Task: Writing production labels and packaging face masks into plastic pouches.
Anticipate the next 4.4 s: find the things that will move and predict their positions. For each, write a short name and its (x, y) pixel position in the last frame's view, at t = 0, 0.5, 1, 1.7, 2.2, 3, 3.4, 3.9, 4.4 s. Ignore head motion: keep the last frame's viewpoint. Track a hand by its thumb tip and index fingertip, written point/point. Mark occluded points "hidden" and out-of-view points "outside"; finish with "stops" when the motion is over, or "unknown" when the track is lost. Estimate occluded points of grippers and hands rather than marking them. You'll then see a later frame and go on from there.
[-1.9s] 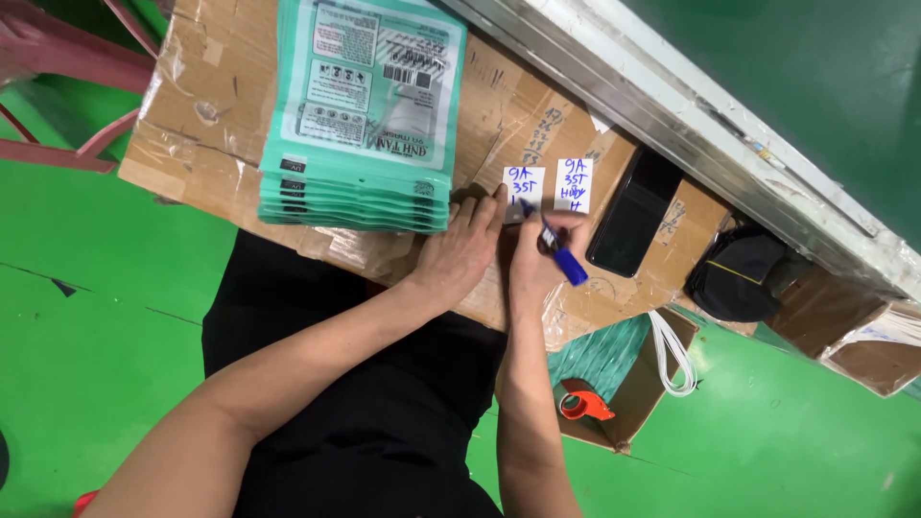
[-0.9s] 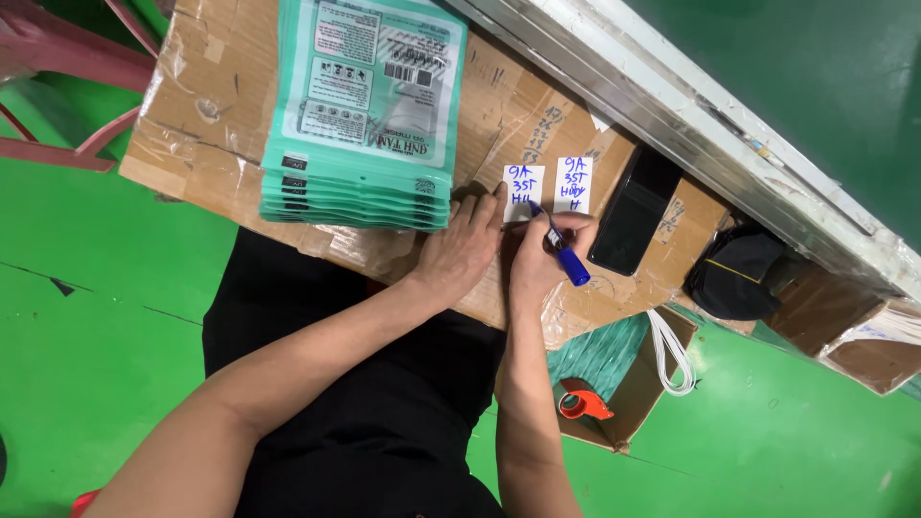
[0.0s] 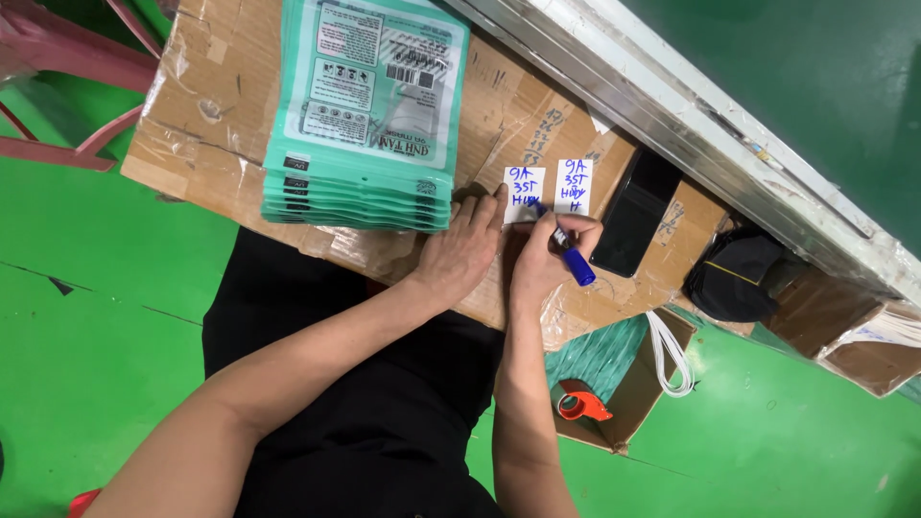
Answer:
blue marker pen: (566, 248) (559, 241) (558, 257) (560, 258) (600, 316) (567, 337) (833, 469) (841, 353) (836, 342)
white handwritten paper label: (524, 193) (524, 193) (524, 193) (524, 193) (524, 207) (554, 227) (528, 231) (516, 212) (565, 210)
white handwritten paper label: (573, 187) (573, 187) (573, 187) (573, 187) (573, 187) (573, 187) (573, 187) (573, 187) (562, 223)
left hand: (492, 234)/(498, 184) (493, 232)/(498, 182) (485, 234)/(497, 183) (485, 237)/(498, 187) (513, 242)/(513, 225) (563, 281)/(580, 272) (533, 237)/(535, 193) (521, 216)/(518, 187) (562, 219)/(574, 181)
right hand: (547, 213)/(559, 224) (541, 209)/(551, 220) (540, 223)/(550, 234) (540, 229)/(550, 238) (614, 320)/(618, 299) (577, 355)/(582, 329) (841, 454)/(861, 455) (841, 361)/(875, 352) (831, 360)/(855, 342)

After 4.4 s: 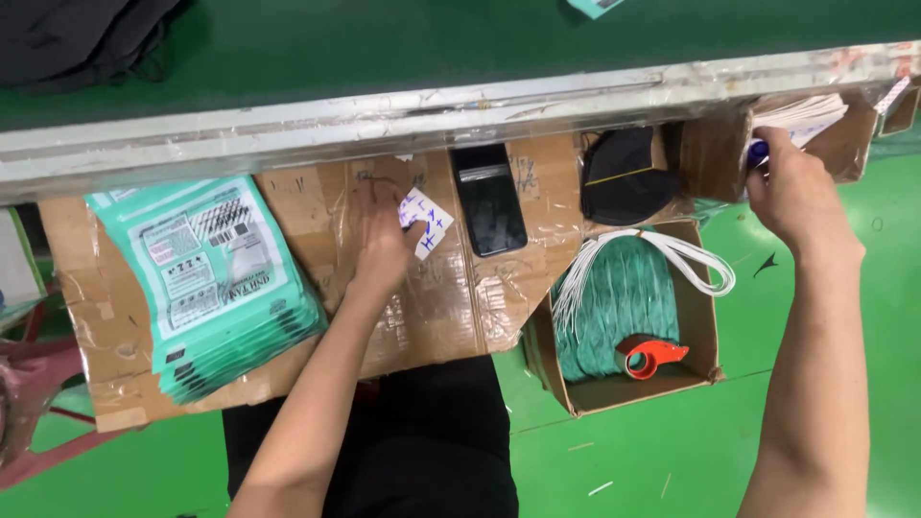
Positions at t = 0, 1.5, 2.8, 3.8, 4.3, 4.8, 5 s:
blue marker pen: (757, 152) outside (859, 193) (725, 194) stops
small stack of black masks: (79, 36) (79, 36) (79, 36) outside (441, 201) outside outside
left hand: (420, 224)/(401, 193) (465, 278)/(451, 228) (396, 286)/(394, 230) (135, 88)/outside (332, 229)/(341, 213) outside outside
right hand: (756, 174)/(764, 143) (774, 185)/(789, 160) (827, 186)/(811, 164) (827, 152)/(831, 137) (365, 236)/(356, 165) outside outside

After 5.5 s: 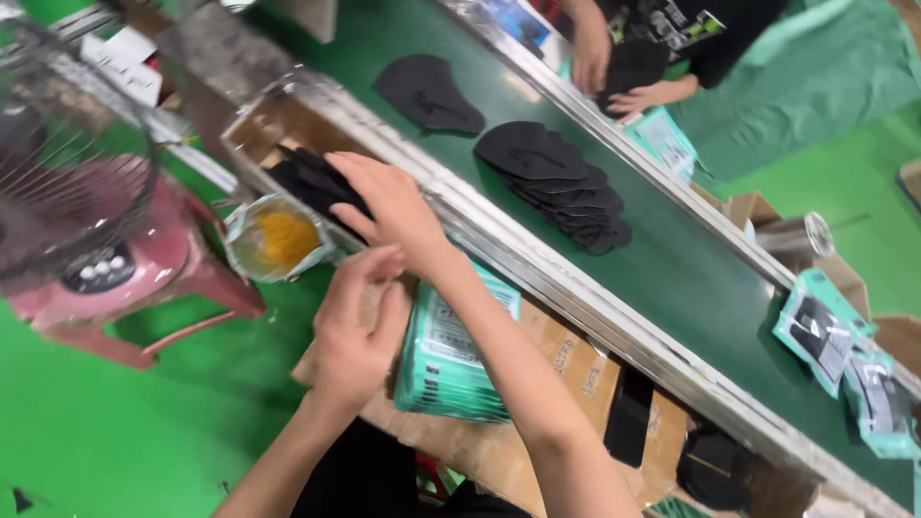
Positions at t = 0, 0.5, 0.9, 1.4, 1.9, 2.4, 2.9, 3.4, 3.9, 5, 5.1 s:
small stack of black masks: (319, 181) (347, 188) stops
stack of black masks: (554, 184) (586, 203) (698, 289) (625, 442) (633, 454) (632, 411) (628, 421) (617, 425) (603, 405) (625, 439) (650, 449)
teal plastic mask pouch: (453, 338) (453, 338) (453, 338) (453, 338) (453, 338) (453, 338) (453, 338) (453, 338) (453, 338) (453, 338) (471, 328)
left hand: (390, 282)/(387, 247) (562, 251)/(565, 165) (593, 292)/(649, 245) (588, 463)/(600, 385) (589, 470)/(603, 402) (602, 446)/(598, 421) (603, 472)/(600, 421) (599, 421)/(597, 414) (570, 398)/(577, 397) (556, 402)/(573, 395) (519, 386)/(523, 377)
right hand: (343, 206)/(342, 160) (652, 235)/(681, 231) (737, 330)/(818, 283) (583, 460)/(648, 411) (594, 467)/(648, 422) (628, 445)/(635, 439) (620, 439)/(619, 439) (657, 471)/(651, 462) (693, 495)/(681, 461) (643, 456)/(637, 452) (656, 458)/(647, 450)

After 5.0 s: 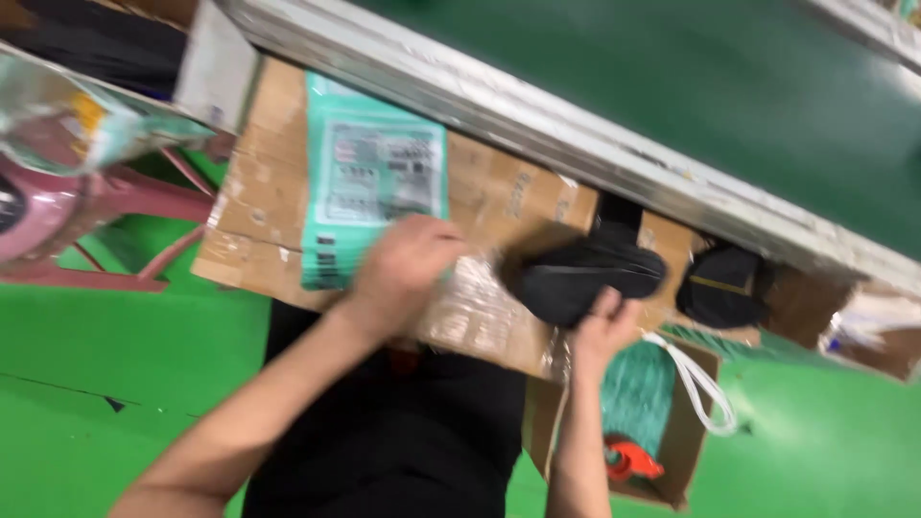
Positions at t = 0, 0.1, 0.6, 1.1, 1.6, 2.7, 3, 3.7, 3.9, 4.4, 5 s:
stack of black masks: (583, 279) (606, 284) (437, 283) (467, 285) (457, 246) (395, 259) (409, 334) (484, 285) (496, 289) (525, 298) hidden
teal plastic mask pouch: (378, 180) (388, 200) (385, 209) (437, 189) (413, 159) (458, 257) (476, 315) (514, 299) (530, 312) (547, 303) (872, 191)
stack of black masks: hidden outside outside outside outside outside outside outside outside outside (545, 13)
left hand: (445, 261)/(459, 248) (403, 252)/(403, 242) (395, 257)/(398, 248) (443, 320)/(439, 317) (411, 266)/(411, 252) (293, 247)/(291, 229) (352, 265)/(350, 258) (481, 260)/(484, 222) (524, 282)/(513, 269) (508, 253)/(496, 243) (511, 65)/(515, 18)
right hand: (611, 292)/(607, 289) (620, 291)/(613, 285) (464, 260)/(481, 237) (477, 271)/(500, 255) (477, 284)/(495, 272) (508, 256)/(513, 246) (543, 254)/(547, 285) (555, 286)/(567, 287) (540, 293)/(553, 286) (608, 283)/(620, 283) (821, 245)/(872, 224)

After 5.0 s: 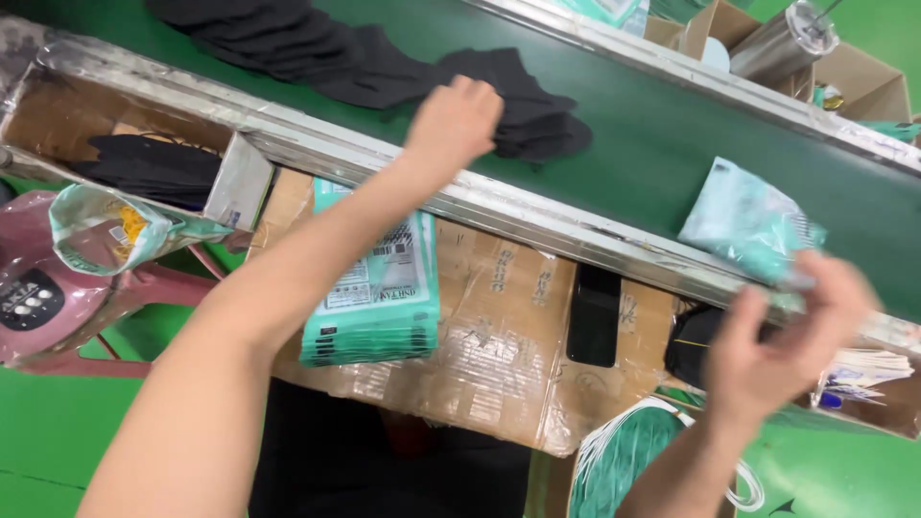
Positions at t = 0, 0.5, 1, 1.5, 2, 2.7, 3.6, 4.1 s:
stack of black masks: (511, 104) (601, 271) (530, 317) (537, 325) (535, 327) (536, 332) (549, 358) (559, 350)
left hand: (486, 146)/(485, 111) (565, 288)/(579, 264) (504, 334)/(517, 316) (487, 325)/(524, 333) (486, 336)/(513, 338) (467, 328)/(507, 324) (521, 383)/(533, 317) (537, 391)/(529, 306)
right hand: (759, 287)/(794, 267) (667, 302)/(699, 255) (680, 347)/(701, 338) (546, 362)/(575, 342) (558, 376)/(611, 344) (549, 374)/(572, 360) (535, 386)/(612, 318) (533, 381)/(589, 331)

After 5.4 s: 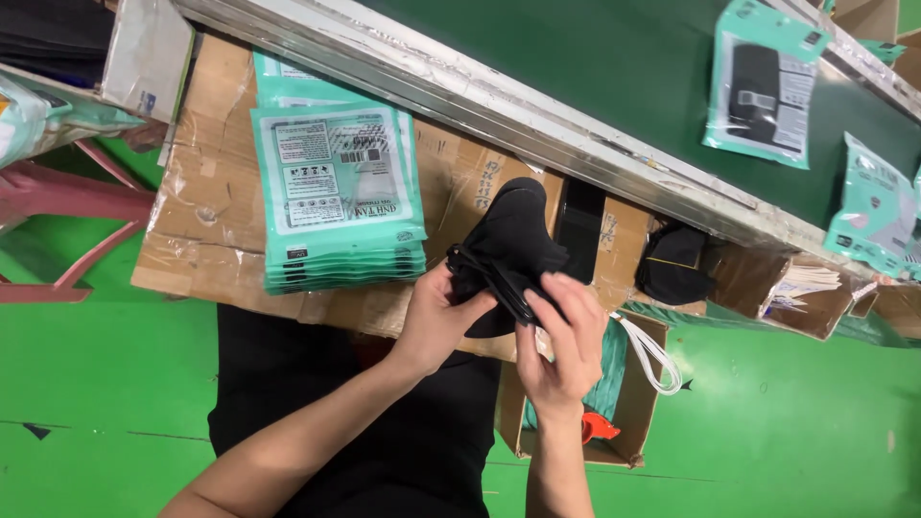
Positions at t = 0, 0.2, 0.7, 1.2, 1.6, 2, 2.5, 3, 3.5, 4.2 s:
stack of black masks: (507, 259) (509, 264) (515, 267) (499, 273) (489, 282) (459, 285) (313, 267) (149, 299) (93, 227) (536, 292)
left hand: (498, 292)/(498, 272) (499, 296)/(498, 272) (502, 299)/(503, 277) (471, 272)/(495, 257) (458, 282)/(492, 282) (429, 283)/(464, 280) (321, 273)/(347, 262) (111, 333)/(125, 308) (56, 270)/(76, 221) (498, 295)/(517, 246)
right hand: (523, 305)/(535, 291) (520, 303)/(548, 286) (525, 308)/(553, 285) (605, 316)/(623, 286) (555, 313)/(563, 286) (504, 313)/(513, 289) (338, 286)/(306, 274) outside (77, 51)/(81, 30) (514, 320)/(595, 254)

